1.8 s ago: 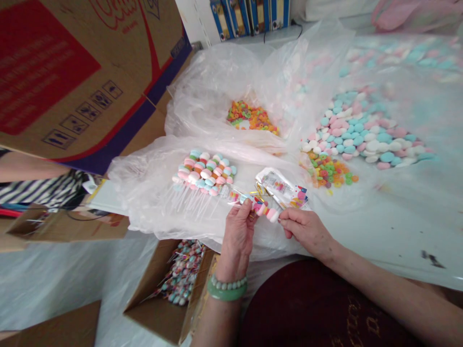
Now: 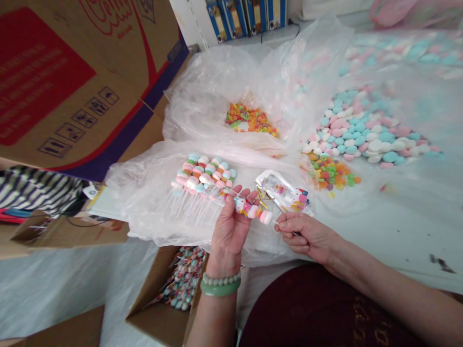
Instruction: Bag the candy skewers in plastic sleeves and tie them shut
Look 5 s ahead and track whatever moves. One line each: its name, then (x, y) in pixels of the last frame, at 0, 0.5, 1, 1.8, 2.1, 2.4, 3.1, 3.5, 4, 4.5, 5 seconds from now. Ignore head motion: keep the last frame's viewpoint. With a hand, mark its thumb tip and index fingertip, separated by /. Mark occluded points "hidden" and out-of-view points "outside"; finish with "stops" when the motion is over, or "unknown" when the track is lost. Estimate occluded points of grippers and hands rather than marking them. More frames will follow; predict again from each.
pastel candy skewer with orange jelly: (253, 211) (256, 213) (256, 213) (259, 211) (259, 210) (257, 212) (262, 208) (263, 210) (265, 212) (259, 214) (261, 211)
clear printed plastic sleeve: (233, 200) (236, 203) (238, 202) (237, 205) (239, 205) (239, 204) (244, 196) (236, 200) (238, 204) (240, 204) (241, 198)
left hand: (232, 192)/(239, 189) (236, 196)/(243, 198) (236, 195)/(246, 195) (239, 197)/(245, 199) (245, 198)/(249, 201) (243, 198)/(253, 200) (246, 198)/(255, 194) (244, 195)/(253, 193) (244, 196)/(253, 199) (246, 197)/(257, 201) (258, 200)/(259, 197)
right hand: (279, 230)/(280, 228) (287, 226)/(285, 238) (280, 228)/(279, 237) (282, 224)/(284, 226) (282, 227)/(282, 228) (278, 228)/(280, 230) (281, 225)/(281, 230) (287, 220)/(282, 226) (290, 220)/(287, 229) (280, 226)/(278, 234) (282, 224)/(280, 231)

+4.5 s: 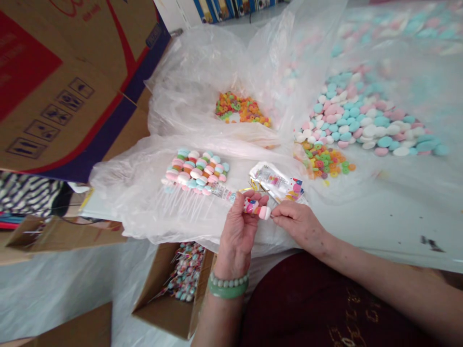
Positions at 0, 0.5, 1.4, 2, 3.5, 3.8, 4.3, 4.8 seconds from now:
pastel candy skewer with orange jelly: (252, 207) (255, 204) (257, 197) (254, 198) (249, 200) (249, 201) (250, 198) (249, 197)
clear printed plastic sleeve: (233, 198) (233, 191) (244, 189) (244, 192) (236, 195) (236, 195) (240, 191) (240, 192)
left hand: (239, 190)/(250, 193) (250, 193)/(251, 190) (245, 189)/(255, 187) (246, 187)/(256, 187) (243, 189)/(242, 188) (244, 190)/(242, 189) (242, 186)/(250, 188) (245, 190)/(244, 190)

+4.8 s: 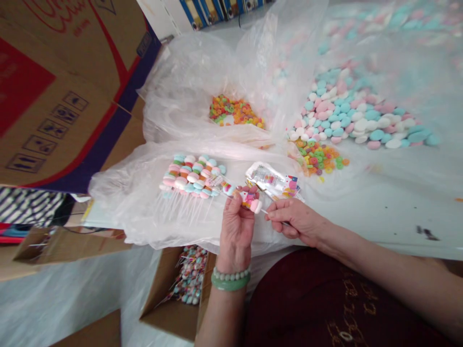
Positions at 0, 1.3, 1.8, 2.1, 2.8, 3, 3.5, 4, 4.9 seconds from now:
pastel candy skewer with orange jelly: (245, 199) (247, 201) (250, 197) (248, 196) (239, 189) (238, 191) (241, 197) (244, 197) (246, 200)
clear printed plastic sleeve: (236, 194) (240, 197) (246, 194) (245, 194) (240, 190) (240, 192) (244, 197) stops
left hand: (240, 191)/(239, 191) (238, 194)/(244, 190) (247, 191)/(252, 190) (245, 192)/(256, 190) (257, 193)/(256, 191) (260, 197)/(257, 196) (277, 203)/(274, 209) (263, 198)/(267, 197) (264, 214)/(271, 208)
right hand: (267, 218)/(268, 219) (270, 214)/(272, 217) (272, 212)/(275, 221) (272, 211)/(274, 221) (270, 210)/(270, 219) (271, 212)/(272, 220) (272, 204)/(266, 208) (274, 211)/(269, 215) (266, 213)/(272, 219)

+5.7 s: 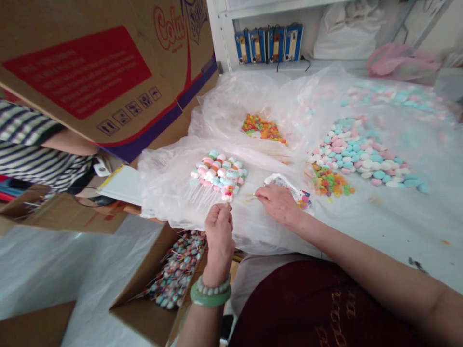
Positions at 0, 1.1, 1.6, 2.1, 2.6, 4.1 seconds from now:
pastel candy skewer with orange jelly: (227, 188) (233, 188) (232, 189) (235, 191) (235, 194) (259, 188)
clear printed plastic sleeve: (227, 190) (233, 190) (232, 191) (235, 193) (235, 196) (259, 190)
stack of printed plastic sleeves: (289, 190) (289, 190) (289, 190) (289, 190) (282, 199) (276, 189)
left hand: (230, 206)/(230, 215) (235, 206)/(235, 212) (235, 206)/(234, 212) (237, 207)/(237, 213) (238, 208)/(237, 214) (261, 205)/(261, 214)
right hand: (260, 196)/(258, 202) (262, 191)/(261, 195) (254, 194)/(254, 197) (253, 201)/(253, 203) (275, 187)/(272, 191) (264, 210)/(252, 204)

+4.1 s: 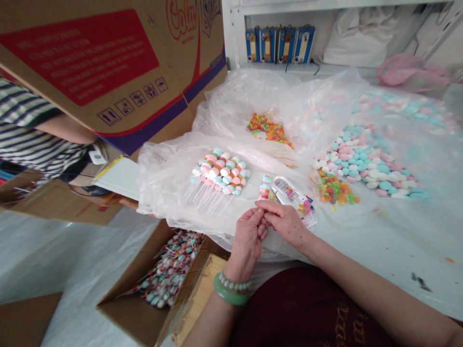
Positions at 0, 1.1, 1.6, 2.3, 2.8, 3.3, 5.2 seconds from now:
pastel candy skewer with orange jelly: (264, 190) (288, 214) (277, 201) (264, 187) (275, 191) (305, 239) hidden
clear printed plastic sleeve: (264, 192) (288, 214) (277, 202) (264, 189) (275, 192) (304, 239) hidden
left hand: (266, 208)/(264, 217) (271, 225)/(269, 234) unknown
right hand: (267, 213)/(256, 206) (271, 208)/(266, 208) unknown

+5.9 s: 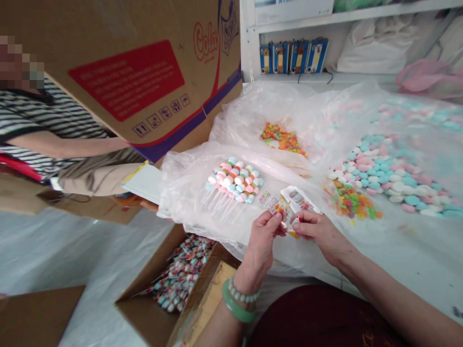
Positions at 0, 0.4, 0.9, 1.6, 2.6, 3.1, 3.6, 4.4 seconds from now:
clear printed plastic sleeve: (279, 212) (237, 224) (214, 219) (239, 198) (258, 201) (262, 205) (260, 209) (283, 215)
pastel candy skewer with green jelly: hidden hidden (246, 182) (278, 215) (278, 217) (277, 218) (276, 220) (281, 213)
left hand: (284, 214)/(286, 220) (241, 217)/(239, 218) (218, 214)/(218, 222) (235, 204)/(238, 203) (264, 202)/(265, 202) (272, 207)/(274, 207) (267, 210)/(268, 209) (294, 220)/(294, 220)
right hand: (291, 224)/(292, 226) (252, 217)/(256, 224) (243, 193)/(244, 196) (309, 238)/(304, 244) (302, 240)/(303, 253) (298, 243)/(297, 249) (299, 238)/(298, 245) (294, 231)/(295, 238)

